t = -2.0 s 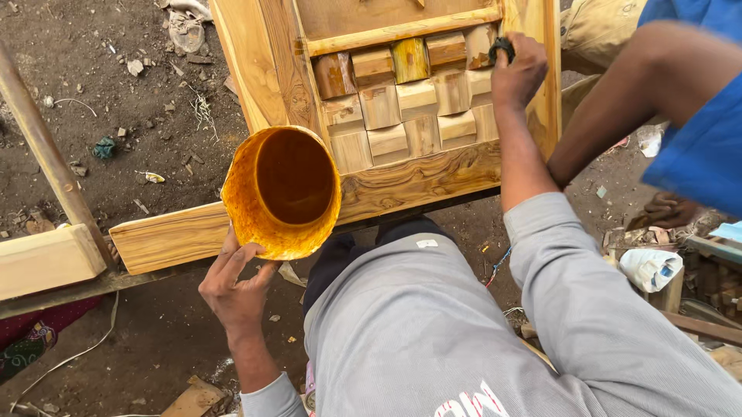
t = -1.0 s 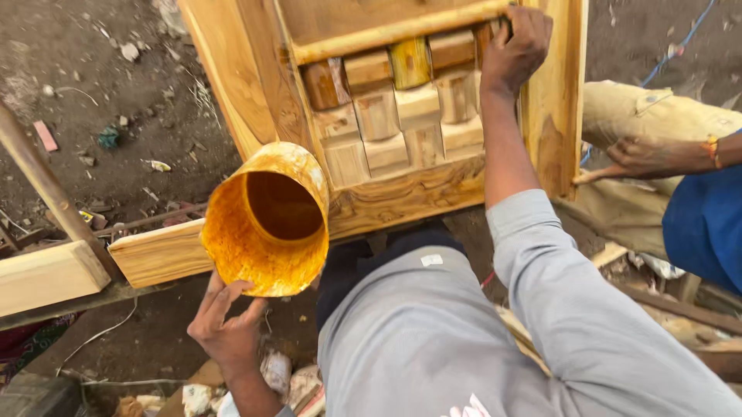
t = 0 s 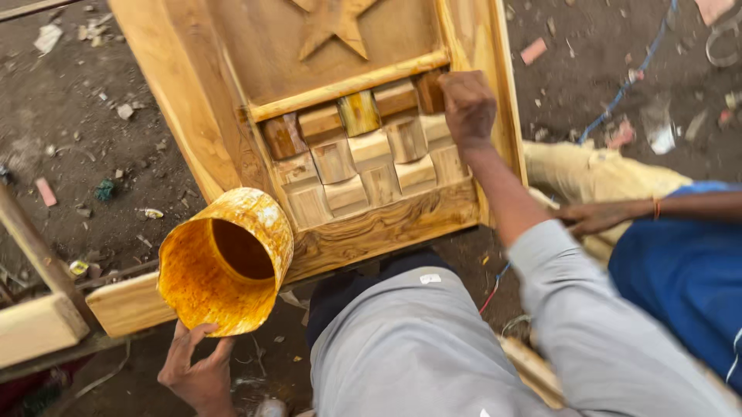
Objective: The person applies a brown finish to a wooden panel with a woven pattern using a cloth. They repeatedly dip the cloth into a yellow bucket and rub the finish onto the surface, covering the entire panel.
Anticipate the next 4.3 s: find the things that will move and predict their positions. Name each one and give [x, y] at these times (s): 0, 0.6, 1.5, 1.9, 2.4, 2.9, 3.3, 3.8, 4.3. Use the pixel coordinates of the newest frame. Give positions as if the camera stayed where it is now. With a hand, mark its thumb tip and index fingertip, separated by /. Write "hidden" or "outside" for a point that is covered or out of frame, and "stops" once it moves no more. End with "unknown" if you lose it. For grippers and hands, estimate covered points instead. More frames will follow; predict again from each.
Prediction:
yellow bucket: [226, 262] [245, 275] [228, 250] [233, 261] [224, 254] [223, 267] [225, 260] [227, 258] [229, 255]
dark wadded cloth: hidden [456, 114] [436, 116] [427, 117] [437, 123] [434, 117] [363, 145] [359, 119] [351, 118]
left hand: [229, 328]/[212, 323] [245, 338]/[224, 331] [250, 314]/[223, 315] [251, 315]/[221, 315] [246, 317]/[220, 316] [247, 321]/[217, 326] [248, 317]/[221, 319] [250, 314]/[225, 318] [251, 315]/[227, 318]
right hand: [444, 89]/[440, 91] [471, 121]/[458, 111] [445, 112]/[432, 102] [433, 120]/[425, 102] [456, 116]/[441, 109] [428, 123]/[425, 107] [372, 127]/[358, 127] [364, 111]/[352, 111] [360, 113]/[355, 116]

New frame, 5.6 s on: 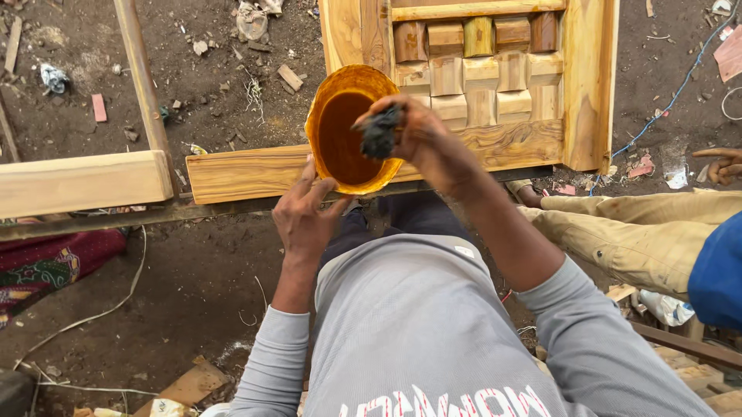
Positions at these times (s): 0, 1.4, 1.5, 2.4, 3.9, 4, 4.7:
yellow bucket: [354, 130] [344, 124] stops
dark wadded cloth: [380, 131] [358, 149] [356, 133] [340, 160] [349, 110] stops
left hand: [349, 197]/[332, 183] [320, 191]/[313, 163] [317, 191]/[313, 166] [315, 176]/[308, 154] [320, 187]/[313, 168] stops
right hand: [397, 119]/[377, 109] [367, 159]/[356, 141] [365, 141]/[357, 123] [339, 162]/[334, 160] [361, 111]/[357, 105] [356, 111]/[349, 102] [354, 125]/[345, 96]

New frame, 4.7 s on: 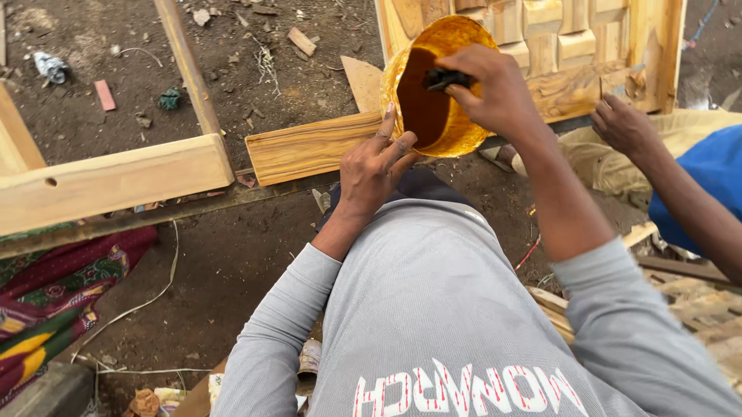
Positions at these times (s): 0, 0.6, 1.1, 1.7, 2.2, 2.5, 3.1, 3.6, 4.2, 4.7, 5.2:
yellow bucket: [438, 87] [441, 86] [438, 94] [432, 90] [436, 86] [440, 90] [436, 91] [415, 94] [416, 97] [411, 83] [408, 62]
dark wadded cloth: [445, 79] [468, 77] [486, 22] [464, 27] [484, 32] [477, 41] [470, 25] [468, 29] [479, 34] [480, 59] [486, 55]
left hand: [417, 158]/[410, 139] [423, 162]/[411, 134] [427, 162]/[409, 145] [428, 163]/[407, 143] [429, 158]/[411, 137] [430, 159]/[410, 139] [425, 155]/[408, 132] [412, 157]/[395, 139] [415, 160]/[397, 143] [407, 147]/[389, 128] [399, 132]/[382, 112]
right hand: [449, 93]/[442, 62] [477, 93]/[482, 60] [484, 29]/[486, 11] [466, 36]/[461, 36] [482, 40]/[477, 36] [477, 52]/[476, 29] [481, 22]/[470, 17] [481, 36]/[471, 32] [482, 36]/[481, 20] [504, 47]/[487, 44] [497, 59]/[490, 47]

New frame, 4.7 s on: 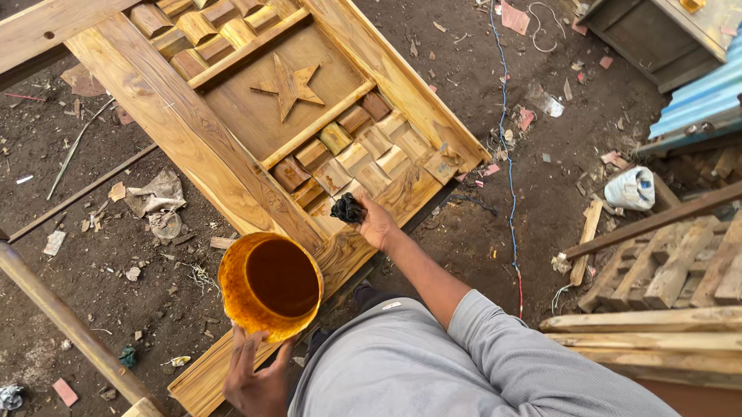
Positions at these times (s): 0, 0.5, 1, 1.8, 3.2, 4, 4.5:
yellow bucket: [270, 287] [261, 273] [278, 273] [298, 278] [304, 275] [282, 296] [284, 286]
dark wadded cloth: [348, 210] [339, 216] [365, 180] [356, 197] [353, 186] [336, 192] [373, 168]
left hand: [290, 338]/[263, 335] [279, 328]/[254, 323] [291, 335]/[267, 324] [302, 334]/[279, 319] [314, 333]/[289, 323] [295, 348]/[271, 337] [297, 343]/[276, 333]
right hand: [359, 195]/[350, 196] [347, 217]/[341, 208] [368, 180]/[364, 169] [364, 194]/[352, 190] [358, 180]/[354, 179] [342, 190]/[330, 186] [381, 163]/[373, 155]

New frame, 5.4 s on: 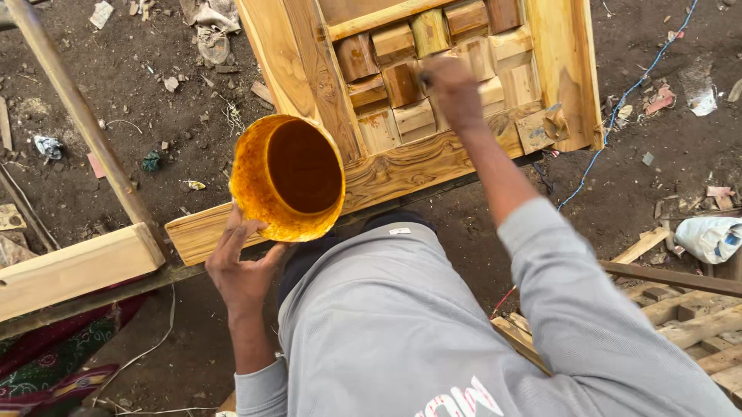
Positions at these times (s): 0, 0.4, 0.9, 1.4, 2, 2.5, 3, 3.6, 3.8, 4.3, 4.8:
yellow bucket: [286, 178] [289, 171] [283, 171] [283, 169] [285, 180] [285, 177] [271, 172] [269, 179] [262, 172] stops
dark wadded cloth: [425, 79] [444, 59] [417, 71] [421, 69] [437, 89] [430, 93] [455, 81] [451, 70] [437, 54] [452, 65] [435, 11]
left hand: [282, 238]/[259, 225] [281, 237]/[260, 218] [279, 241]/[257, 222] [276, 240]/[254, 219] [283, 251]/[251, 224] [282, 250]/[258, 230] [269, 242]/[248, 225] [270, 242]/[245, 224] [258, 239]/[225, 211] stops
right hand: [438, 71]/[427, 60] [445, 55]/[434, 51] [435, 90]/[419, 85] [442, 78]/[426, 78] [440, 103]/[435, 102] [437, 95]/[426, 86] [458, 91]/[460, 69] [453, 75]/[457, 55] [445, 62]/[449, 47] [455, 67]/[459, 52] [434, 15]/[442, 13]

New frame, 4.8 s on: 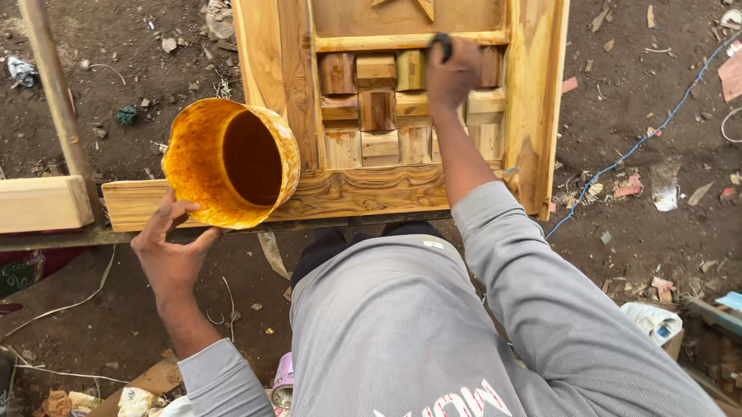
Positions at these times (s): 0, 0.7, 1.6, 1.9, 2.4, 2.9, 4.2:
dark wadded cloth: [441, 46] [466, 49] [465, 94] [460, 105] [459, 104] [458, 84] [432, 91]
left hand: [216, 230]/[185, 201] [219, 228]/[190, 206] [231, 229]/[201, 210] [231, 230]/[199, 212] [233, 226]/[196, 204] [230, 216]/[196, 201] [234, 225]/[197, 210]
right hand: [440, 50]/[448, 49] [459, 56]/[467, 53] [470, 98]/[472, 90] [464, 111]/[464, 97] [461, 115]/[463, 97] [463, 95]/[471, 79] [449, 97]/[437, 91]

